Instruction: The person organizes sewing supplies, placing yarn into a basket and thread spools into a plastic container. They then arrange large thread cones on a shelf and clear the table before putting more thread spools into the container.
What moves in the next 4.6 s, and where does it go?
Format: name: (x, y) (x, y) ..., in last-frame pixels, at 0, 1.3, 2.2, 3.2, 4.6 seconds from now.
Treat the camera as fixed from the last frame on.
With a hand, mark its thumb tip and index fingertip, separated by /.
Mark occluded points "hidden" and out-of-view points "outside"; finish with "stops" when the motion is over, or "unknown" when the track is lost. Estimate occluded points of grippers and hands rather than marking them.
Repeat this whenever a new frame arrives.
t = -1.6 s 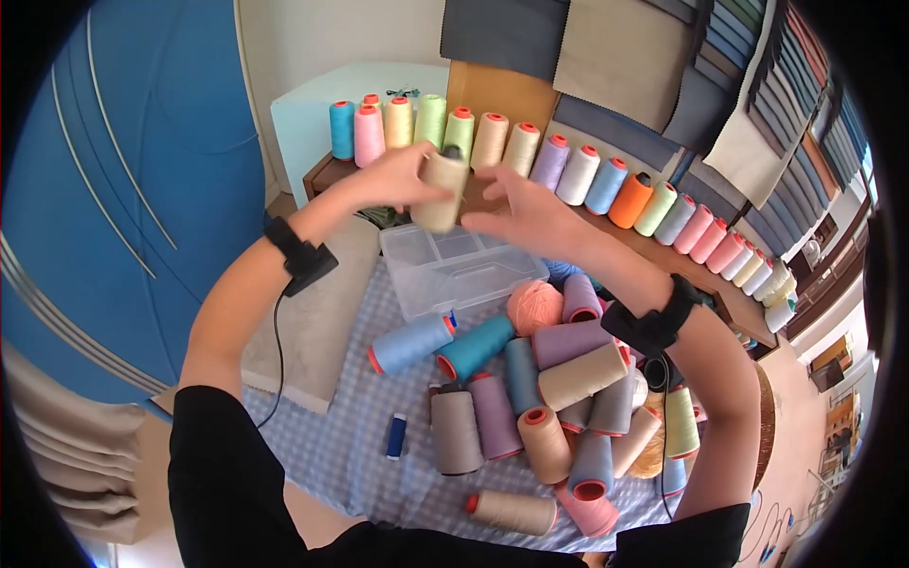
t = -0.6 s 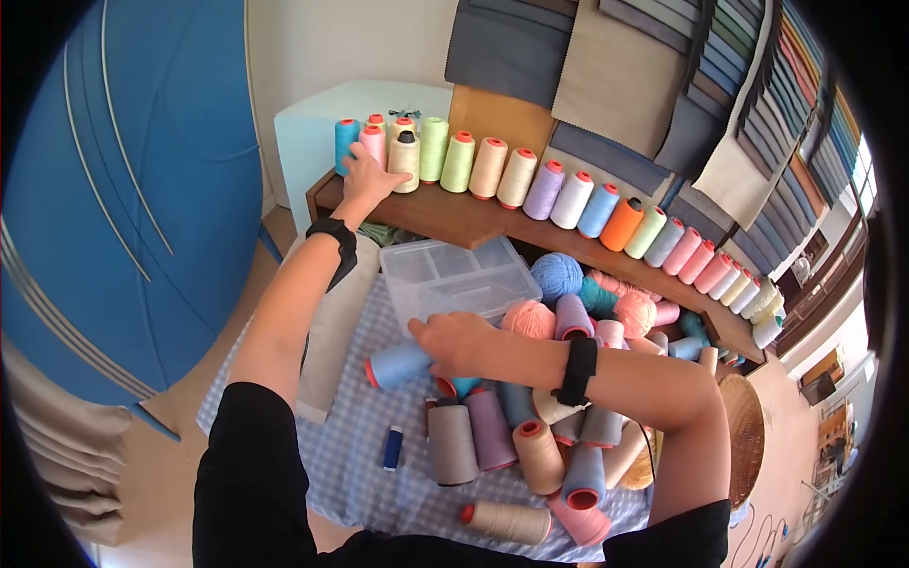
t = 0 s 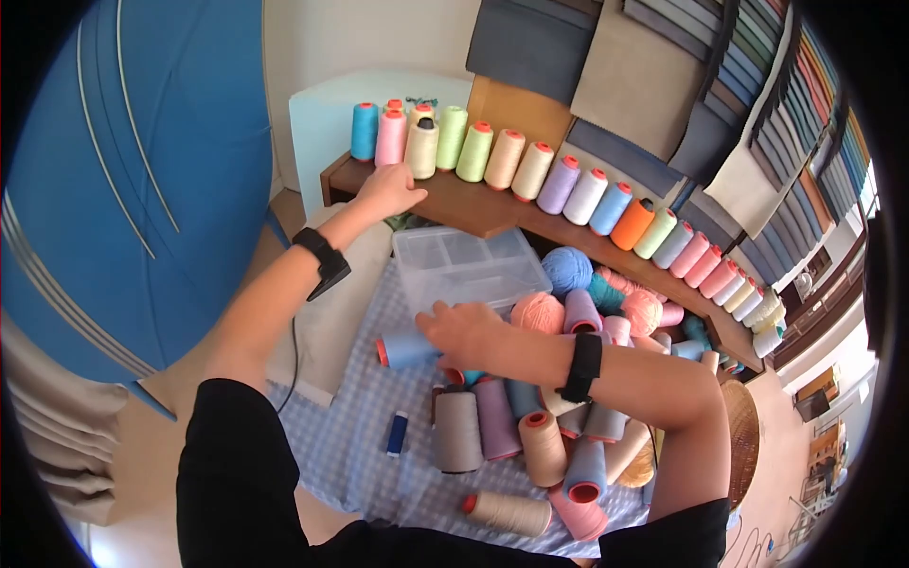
light blue thread cone: (412, 348) (456, 159) stops
teal thread cone: (466, 375) (499, 235) (494, 167) (474, 158) (474, 158)
cream thread cone with red tip: (562, 400) (562, 400) (562, 400) (631, 405) (520, 176)
grey thread cone with red tip: (606, 423) (606, 423) (606, 423) (618, 411) (547, 205)
left hand: (422, 199)/(404, 191) (458, 178)/(440, 171) (495, 195)/(467, 184) (600, 397)/(607, 351) (520, 168)/(522, 144)
right hand: (444, 364)/(435, 328) (511, 253)/(512, 215) (549, 195)/(549, 174) (626, 387)/(626, 356) (550, 193)/(559, 171)

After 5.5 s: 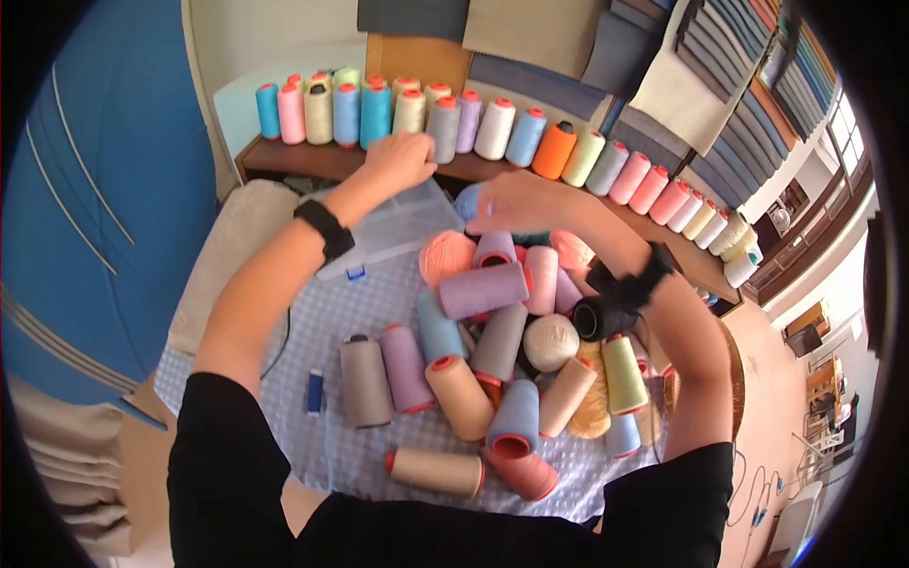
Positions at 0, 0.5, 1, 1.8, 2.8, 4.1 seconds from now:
purple thread cone: (483, 290) (478, 291) (477, 152) (477, 138) stops
purple thread cone: (494, 248) (494, 248) (494, 248) (494, 248) (522, 148) (512, 148)
pink thread cone with black tip: (540, 280) (540, 280) (540, 280) (540, 280) (540, 280) (560, 172)
left hand: (429, 169)/(423, 157) (422, 178)/(427, 157) (413, 182)/(418, 166) (409, 179)/(412, 173) (412, 186)/(416, 171) (414, 194)/(410, 177)
right hand: (474, 228)/(488, 219) (506, 301)/(485, 263) (475, 143)/(483, 119) (473, 193)/(487, 162) (504, 160)/(524, 149) (552, 157)/(571, 135)

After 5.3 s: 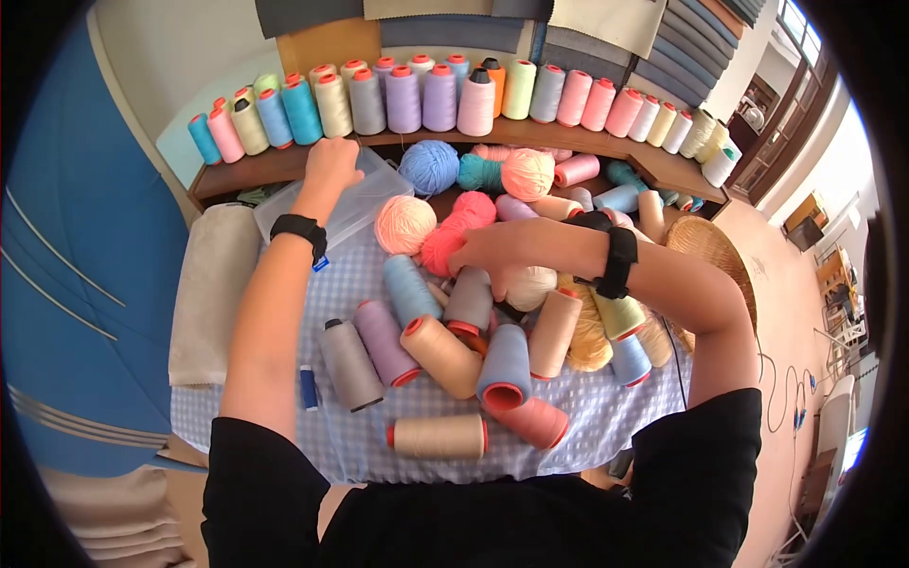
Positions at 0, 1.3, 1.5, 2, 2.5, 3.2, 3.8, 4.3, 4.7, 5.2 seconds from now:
grey thread cone with red tip: (470, 298) (515, 103) stops
peach thread cone: (442, 356) (442, 356) (442, 356) (442, 356) (446, 362) (553, 111) (545, 102) stops
sky blue thread cone: (409, 288) (409, 288) (409, 288) (409, 288) (409, 288) (409, 288) (409, 288) (409, 288) (417, 307) (556, 149)
right hand: (504, 297)/(462, 275) (514, 106)/(530, 102) (513, 121)/(529, 126) (482, 153)/(490, 140) (430, 364)/(422, 328) (550, 99)/(558, 74) (547, 129)/(555, 129) (457, 246)/(457, 227) (396, 309)/(393, 274) (548, 160)/(552, 109)

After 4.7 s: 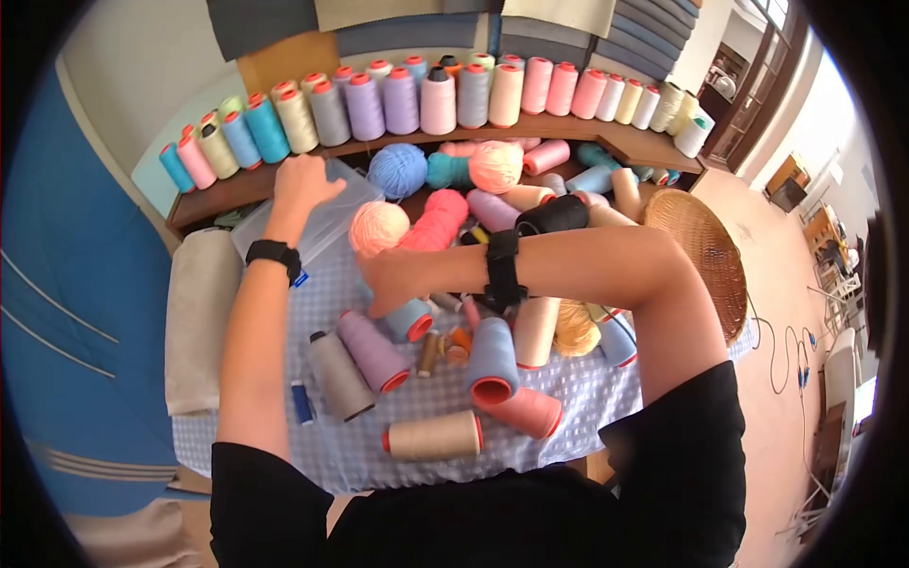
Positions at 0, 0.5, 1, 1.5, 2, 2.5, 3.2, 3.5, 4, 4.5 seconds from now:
sky blue thread cone: (399, 311) (519, 138) (536, 95) stops
black thread cone: (552, 217) (552, 217) (552, 217) (552, 217) (552, 225) (515, 210) (167, 192) (172, 188) (160, 198) (160, 198)
periwinkle blue thread cone: (491, 361) (491, 361) (491, 361) (491, 361) (491, 361) (491, 361) (487, 370) (486, 375) (409, 284) (212, 183)
left hand: (340, 184)/(314, 175) (341, 185)/(315, 175) (341, 184)/(314, 175) (339, 185)/(314, 175) (341, 187)/(315, 176) (474, 205)/(453, 154) (179, 188)/(155, 196) (182, 188)/(164, 196) (322, 254)/(326, 172) (232, 187)/(204, 179)
right hand: (378, 316)/(372, 281) (510, 149)/(510, 99) (530, 93)/(555, 81) (577, 217)/(553, 195) (584, 243)/(554, 201) (541, 194)/(516, 161) (507, 364)/(459, 344) (490, 369)/(449, 351) (416, 302)/(416, 263) (501, 390)/(476, 351)

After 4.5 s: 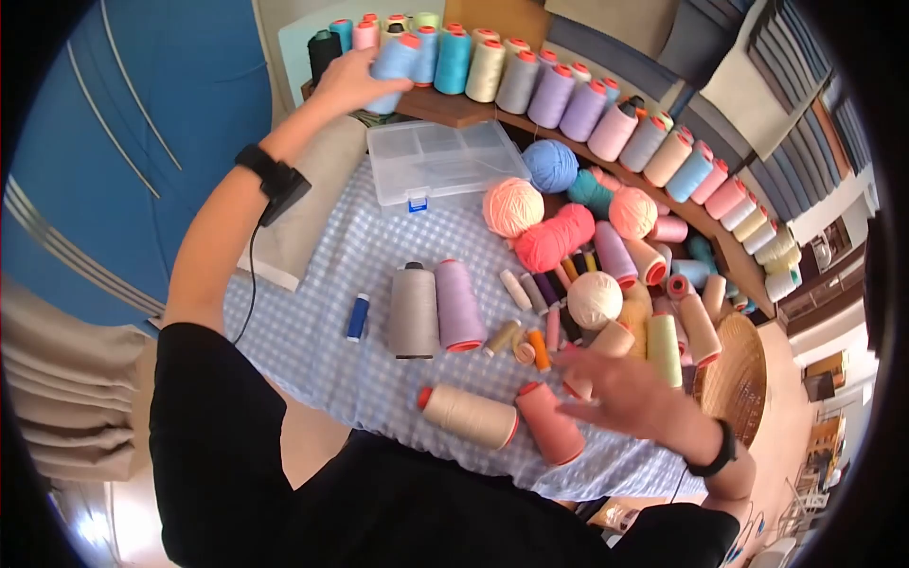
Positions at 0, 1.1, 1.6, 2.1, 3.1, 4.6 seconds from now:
periwinkle blue thread cone: (392, 74) (351, 58) stops
coral pink thread cone: (550, 423) (567, 247) (403, 76) (381, 62) stops
ivory thread cone: (469, 416) (469, 416) (469, 416) (468, 412) (417, 87) (414, 68)
lilac thread cone: (457, 305) (457, 305) (457, 305) (457, 305) (460, 308) (449, 79)
grey thread cone with black tip: (413, 311) (413, 311) (413, 311) (413, 311) (413, 311) (432, 280)
left hand: (412, 89)/(383, 66) (492, 175)/(499, 142) (423, 92)/(399, 79) (393, 84)/(367, 80) (426, 85)/(412, 53) (455, 260)/(431, 243)
right hand: (566, 403)/(565, 358) (570, 264)/(597, 206) (576, 332)/(582, 264) (489, 442)/(478, 382) (457, 314)/(473, 245) (464, 131)/(479, 108)

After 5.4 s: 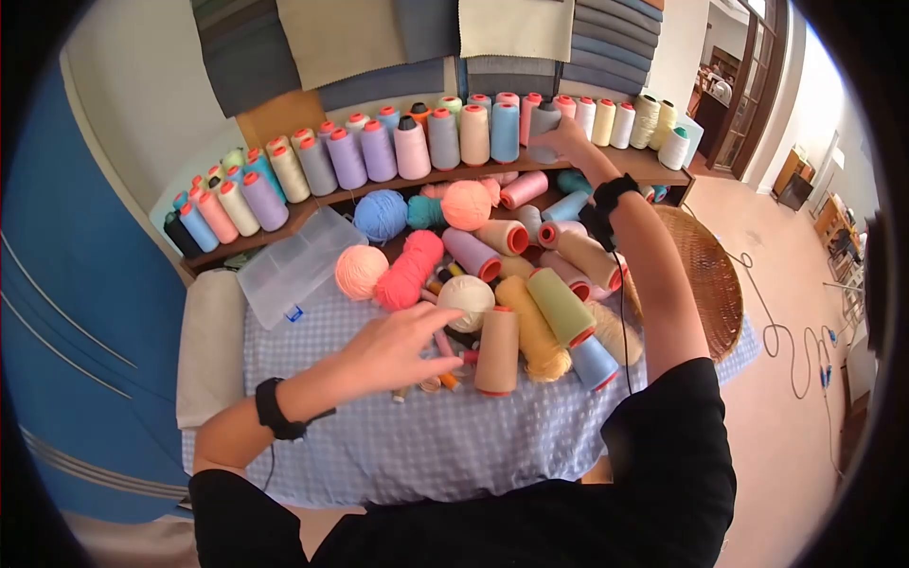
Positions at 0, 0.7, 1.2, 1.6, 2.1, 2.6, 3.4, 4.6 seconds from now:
pale pink thread cone: (585, 257) (585, 257) (588, 253) (557, 173) (560, 170) (561, 129) stops
tan peach thread cone: (497, 351) (496, 356) (491, 373) (492, 370) (488, 372) (488, 376) (507, 204) (584, 132)
left hand: (455, 365)/(457, 315) (500, 353)/(491, 312) (498, 383)/(503, 332) (501, 378)/(505, 328) (494, 380)/(499, 331) (494, 385)/(502, 335) (534, 213)/(513, 158) (443, 276)/(444, 238)
right hand: (528, 141)/(548, 125) (547, 223)/(551, 210) (555, 239)/(546, 221) (550, 158)/(550, 154) (551, 150)/(557, 153) (556, 118)/(560, 105) (535, 209)/(512, 178) (586, 166)/(592, 163)

